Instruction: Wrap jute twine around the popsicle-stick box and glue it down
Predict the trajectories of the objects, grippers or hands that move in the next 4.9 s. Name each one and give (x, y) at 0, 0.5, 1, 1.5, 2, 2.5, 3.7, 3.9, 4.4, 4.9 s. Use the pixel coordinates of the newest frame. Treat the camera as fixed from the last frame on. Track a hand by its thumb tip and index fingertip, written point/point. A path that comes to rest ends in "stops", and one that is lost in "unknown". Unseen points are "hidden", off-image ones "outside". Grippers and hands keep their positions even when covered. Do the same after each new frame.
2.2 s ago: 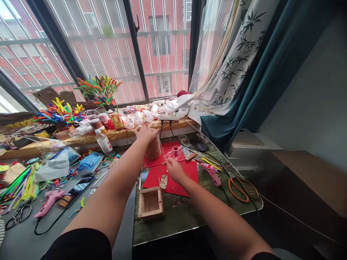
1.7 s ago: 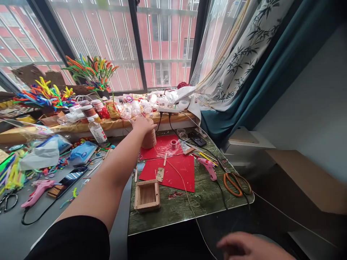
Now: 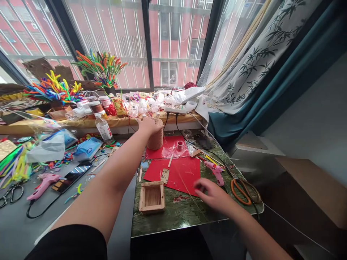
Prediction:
jute twine spool: (155, 136) (158, 137) (157, 136) (163, 135) (157, 137) (157, 133) (161, 137) (162, 136) (161, 135) (157, 132)
jute twine strand: (187, 189) (172, 144) (183, 195) (167, 143) (182, 173) (187, 194) (196, 195) (188, 177) (173, 142) (184, 195)
left hand: (164, 125)/(156, 123) (164, 122)/(156, 124) (167, 121)/(158, 121) (166, 124)/(159, 124) (166, 118)/(158, 120) (163, 126)/(154, 122) (171, 122)/(162, 122) (169, 123)/(160, 124) (168, 119)/(159, 120) (166, 118)/(157, 117)
right hand: (197, 192)/(193, 188) (178, 153)/(176, 159) unknown

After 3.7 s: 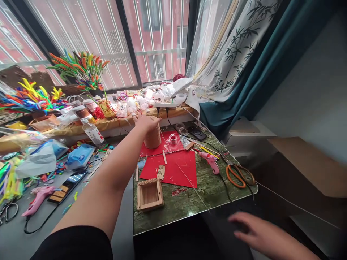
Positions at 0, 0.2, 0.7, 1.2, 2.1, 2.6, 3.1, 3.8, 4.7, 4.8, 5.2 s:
jute twine spool: (152, 135) (152, 134) (151, 133) (148, 130) (153, 131) (147, 131) stops
jute twine strand: (192, 186) (183, 170) (165, 138) (181, 188) (165, 146) (178, 162) (205, 194) (187, 169) (173, 169) (172, 170) (181, 164)
left hand: (160, 118)/(152, 120) (158, 119)/(151, 121) (157, 115)/(149, 118) (155, 115)/(146, 114) (158, 117)/(149, 120) (155, 115)/(147, 117) (188, 149)/(190, 143) unknown
right hand: (228, 221)/(220, 213) (189, 171)/(184, 165) (174, 152)/(170, 156) (215, 218)/(208, 209) (162, 145)/(164, 145) unknown

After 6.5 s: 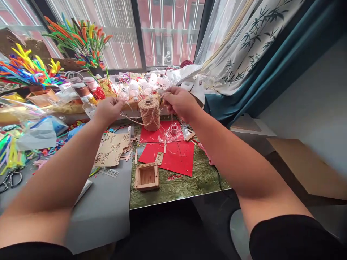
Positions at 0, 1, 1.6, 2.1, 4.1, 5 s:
jute twine strand: (139, 121) (165, 161) (178, 141) (168, 170) (188, 171) (175, 175)
left hand: (142, 114)/(141, 110) (108, 118)/(111, 125) (172, 151)/(175, 144) (111, 115)/(96, 123) (129, 121)/(127, 119) unknown
right hand: (160, 100)/(165, 102) (214, 199)/(216, 205) (183, 140)/(180, 142) (202, 181)/(202, 185) (220, 179)/(217, 179) (208, 186)/(207, 188)

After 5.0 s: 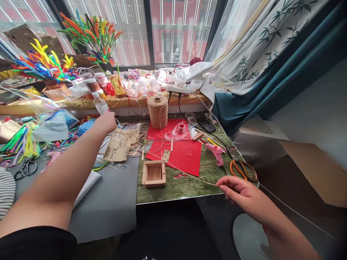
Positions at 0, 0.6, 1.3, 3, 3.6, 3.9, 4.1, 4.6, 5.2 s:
jute twine strand: (184, 173) (192, 171) (166, 139) (192, 171) (168, 157) (178, 172) (184, 177) (172, 162) (182, 163)
right hand: (219, 186)/(217, 188) (197, 166)/(196, 166) (206, 171)/(202, 167) (228, 184)/(224, 186) (203, 183)/(200, 184) (198, 180)/(195, 183) (191, 177)/(187, 180) (200, 183)/(197, 187) (200, 177)/(197, 181)

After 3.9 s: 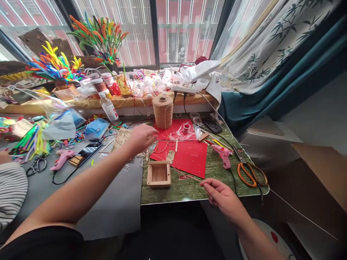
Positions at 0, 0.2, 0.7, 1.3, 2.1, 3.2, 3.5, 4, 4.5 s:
jute twine strand: (184, 173) (191, 179) (178, 163) (188, 164) (185, 152) (182, 152) (189, 141) (221, 164) (181, 151)
left hand: (160, 140)/(159, 137) (186, 185)/(186, 180) (136, 122)/(135, 115) (171, 151)/(168, 153) (161, 139)/(159, 143) (164, 158)/(164, 158) (161, 148)/(161, 149) (151, 181)/(154, 156) (153, 187)/(152, 156)
right hand: (206, 183)/(201, 186) (198, 180)/(194, 182) (208, 186)/(204, 189) (207, 180)/(204, 184) (208, 169)/(204, 174) (206, 141)/(203, 143) (241, 133)/(236, 133) (254, 132)/(245, 132) (187, 156)/(184, 157)

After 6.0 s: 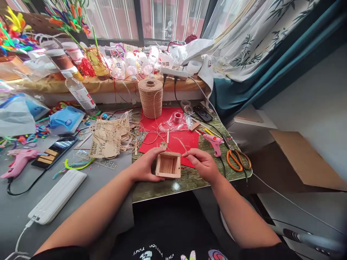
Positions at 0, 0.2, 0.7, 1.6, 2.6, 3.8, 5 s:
jute twine strand: (181, 143) (163, 164) (168, 176) (172, 174) (174, 174) (185, 154) (180, 165)
popsicle-stick box: (168, 165) (166, 165) (167, 165) (169, 164) (169, 164) (163, 170) (166, 177)
left hand: (162, 180)/(166, 150) (159, 185)/(164, 151) (151, 172)/(152, 170) (155, 175)/(161, 169) (158, 174)/(162, 173) (162, 185)/(164, 155) (168, 190)/(180, 174)
right hand: (188, 157)/(182, 157) (178, 177)/(171, 177) (187, 177)/(186, 181) (180, 171)/(181, 170) (183, 170)/(183, 171) (180, 166)/(179, 165) (181, 164)/(179, 165)

